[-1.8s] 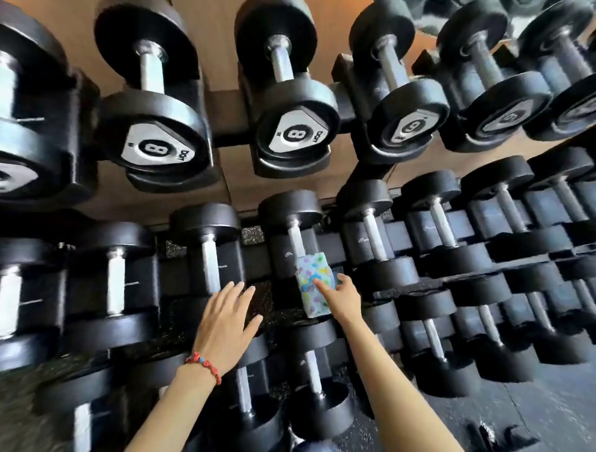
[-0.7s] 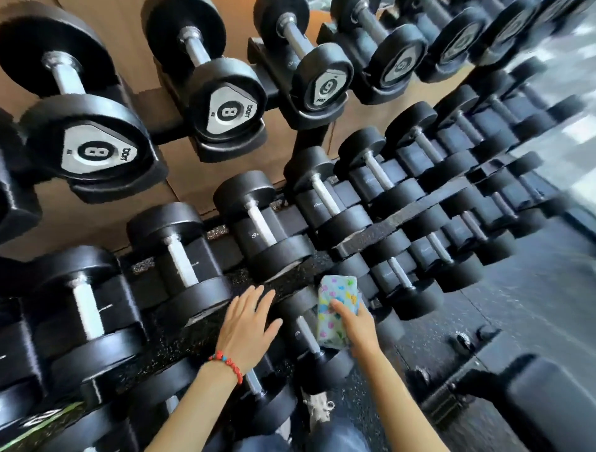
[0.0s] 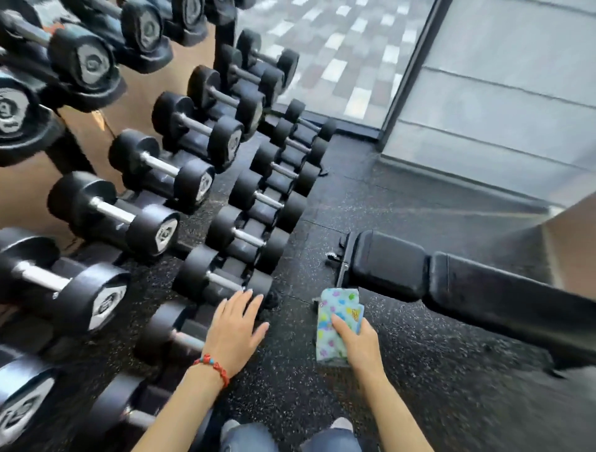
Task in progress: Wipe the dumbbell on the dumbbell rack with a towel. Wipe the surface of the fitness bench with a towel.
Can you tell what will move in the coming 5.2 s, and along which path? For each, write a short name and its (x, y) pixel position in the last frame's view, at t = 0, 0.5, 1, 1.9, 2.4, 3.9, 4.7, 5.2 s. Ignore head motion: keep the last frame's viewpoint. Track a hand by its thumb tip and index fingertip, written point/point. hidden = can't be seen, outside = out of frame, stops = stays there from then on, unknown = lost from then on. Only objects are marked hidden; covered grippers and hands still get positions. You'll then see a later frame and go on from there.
light blue towel with colorful spots: (337, 324) (449, 309) (423, 266) (406, 269) (389, 267) (386, 239) (379, 250) (409, 259)
left hand: (264, 308)/(254, 306) (396, 298)/(378, 286) (380, 242)/(369, 238) (374, 260)/(371, 251) (366, 257)/(367, 249) (363, 258)/(363, 249) (360, 258)/(361, 248) (383, 259)/(385, 248)
right hand: (333, 319)/(336, 319) (448, 300)/(451, 296) (425, 258)/(431, 254) (402, 268)/(410, 261) (386, 264)/(394, 264) (385, 236)/(390, 234) (376, 247)/(383, 246) (407, 254)/(418, 252)

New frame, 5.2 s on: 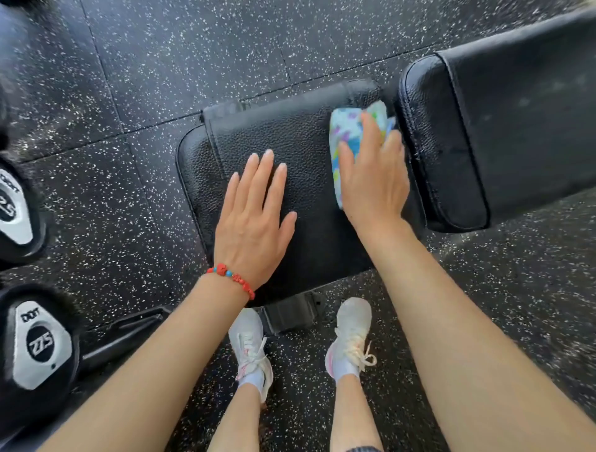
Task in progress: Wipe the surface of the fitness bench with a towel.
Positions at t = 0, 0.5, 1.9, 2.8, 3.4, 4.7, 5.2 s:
light blue towel with colorful spots: (357, 149) (405, 215) (487, 87) (540, 85) (498, 118) outside outside
left hand: (288, 206)/(276, 164) (320, 200)/(303, 159) (435, 150)/(425, 109) (436, 149)/(425, 109) (437, 149)/(428, 108) (529, 107)/(524, 69) (570, 91)/(559, 54)
right hand: (346, 139)/(372, 110) (400, 211)/(410, 183) (484, 72)/(501, 51) (536, 74)/(552, 56) (500, 113)/(505, 98) outside outside

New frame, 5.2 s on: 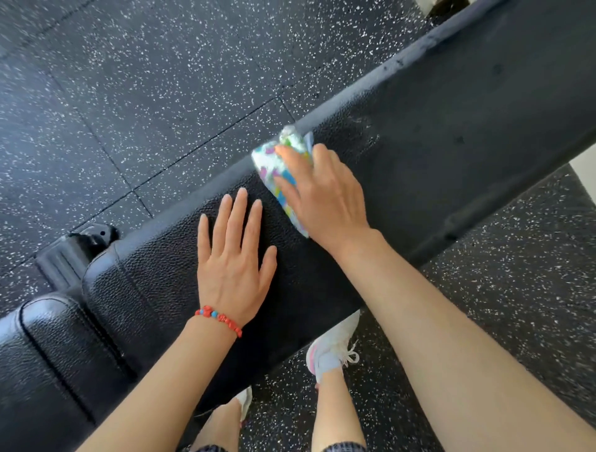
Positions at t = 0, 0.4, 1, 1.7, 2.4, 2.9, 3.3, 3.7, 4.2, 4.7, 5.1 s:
light blue towel with colorful spots: (288, 176) (324, 157) (351, 230) (455, 202) (521, 99) (500, 70) (437, 101) (496, 28) (563, 2) outside outside
left hand: (267, 240)/(250, 200) (270, 241)/(253, 200) (306, 224)/(294, 181) (387, 178)/(380, 136) (391, 174)/(382, 133) (392, 169)/(384, 130) (397, 133)/(378, 93) (396, 131)/(378, 92) (450, 98)/(432, 57) (519, 67)/(501, 23) (514, 80)/(502, 36)
right hand: (283, 171)/(290, 150) (319, 151)/(329, 128) (349, 224)/(358, 199) (457, 192)/(463, 171) (526, 82)/(540, 59) (493, 61)/(506, 38) (435, 94)/(435, 77) (489, 17)/outside outside outside outside

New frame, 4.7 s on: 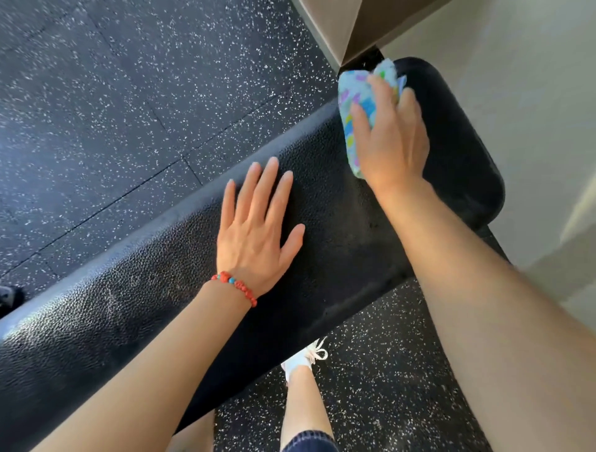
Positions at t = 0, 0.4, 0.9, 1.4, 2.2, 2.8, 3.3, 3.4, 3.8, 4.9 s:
light blue towel with colorful spots: (367, 116) (426, 201) (428, 196) (453, 207) (458, 161) (485, 376) outside outside hidden hidden
left hand: (298, 218)/(283, 170) (306, 223)/(296, 176) (311, 220)/(297, 174) (349, 218)/(349, 172) (349, 219)/(350, 173) (387, 310)/(374, 260) outside outside unknown
right hand: (360, 101)/(379, 72) (415, 190)/(436, 170) (421, 187)/(443, 168) (451, 191)/(477, 174) (452, 148)/(474, 130) (492, 359)/(507, 338) outside outside unknown

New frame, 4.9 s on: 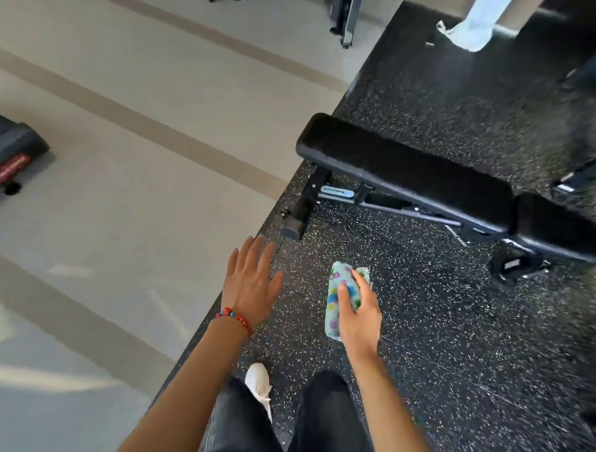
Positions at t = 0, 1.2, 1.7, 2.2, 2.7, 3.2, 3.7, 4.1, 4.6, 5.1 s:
light blue towel with colorful spots: (346, 298) (360, 121) (336, 119) (320, 137) (326, 123) (326, 120) (341, 125) (349, 130) (338, 141) (356, 150)
left hand: (281, 270)/(270, 252) (318, 112)/(307, 115) (310, 127)/(300, 130) (308, 151)/(297, 147) (307, 151)/(296, 144) (308, 150)/(296, 145) (314, 146)/(304, 140) (322, 144)/(317, 136) stops
right hand: (339, 284)/(349, 271) (355, 113)/(359, 109) (332, 116)/(332, 111) (316, 135)/(314, 132) (321, 121)/(320, 116) (321, 117)/(321, 112) (336, 123)/(336, 119) (347, 127)/(348, 121) (334, 137)/(338, 136) (353, 144)/(358, 143)

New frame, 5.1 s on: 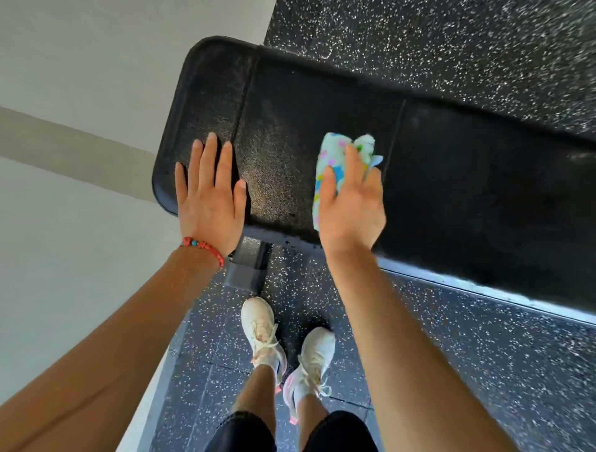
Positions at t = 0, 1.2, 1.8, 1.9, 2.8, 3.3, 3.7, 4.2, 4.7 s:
light blue towel with colorful spots: (342, 177) (445, 196) (416, 145) (415, 150) outside (547, 249) (559, 264) outside (593, 203)
left hand: (239, 176)/(225, 144) (370, 185)/(365, 148) (368, 186)/(364, 150) (368, 186)/(365, 151) (427, 209)/(423, 174) (439, 213)/(431, 175) (491, 234)/(486, 194) (539, 232)/(531, 192) (539, 224)/(531, 185)
right hand: (331, 164)/(348, 145) (439, 180)/(454, 166) (423, 135)/(429, 124) (418, 136)/(419, 125) outside (549, 239)/(558, 221) (562, 259)/(562, 237) outside outside/(592, 187)

